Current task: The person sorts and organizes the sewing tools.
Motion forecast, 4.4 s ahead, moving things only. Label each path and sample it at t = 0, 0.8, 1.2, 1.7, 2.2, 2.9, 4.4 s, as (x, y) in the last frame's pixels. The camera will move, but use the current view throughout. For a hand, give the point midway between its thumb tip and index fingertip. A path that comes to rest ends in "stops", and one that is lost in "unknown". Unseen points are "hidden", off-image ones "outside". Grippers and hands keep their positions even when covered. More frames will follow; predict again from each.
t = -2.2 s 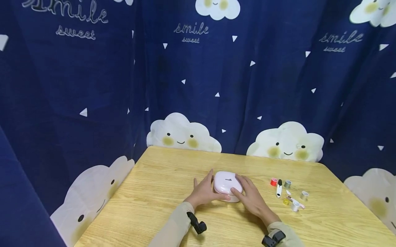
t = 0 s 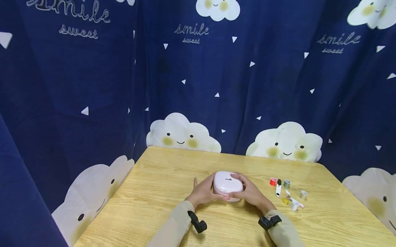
right hand: (231, 184) (231, 184) (231, 184) (231, 185) (230, 184) (230, 181) (233, 174)

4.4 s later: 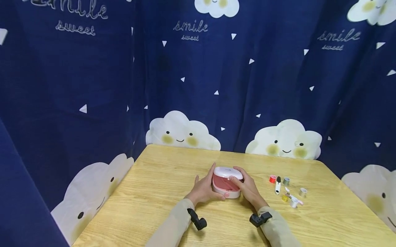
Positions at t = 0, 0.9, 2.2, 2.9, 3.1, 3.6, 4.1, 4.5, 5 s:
right hand: (233, 172) (235, 170) (235, 169) (237, 168) (237, 168) (238, 167) (240, 164) stops

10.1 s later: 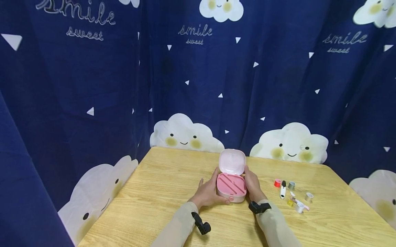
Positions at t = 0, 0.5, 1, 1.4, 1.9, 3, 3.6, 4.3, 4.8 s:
right hand: (247, 168) (247, 166) (246, 167) (246, 167) (241, 169) (233, 174) (230, 180) (229, 182) (230, 184)

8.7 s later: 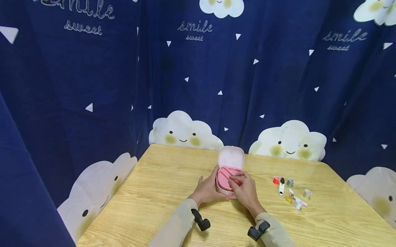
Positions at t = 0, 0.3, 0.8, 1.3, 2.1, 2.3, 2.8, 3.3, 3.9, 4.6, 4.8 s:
pink divided insert tray: (231, 179) (232, 179) (233, 178) (235, 177) (240, 176) (241, 176) (245, 176) (250, 177) (255, 178) (260, 179) (260, 180)
right hand: (231, 179) (231, 178) (232, 178) (234, 178) (240, 177) (241, 177) (245, 176) (250, 177) (254, 177) (260, 179) (260, 180)

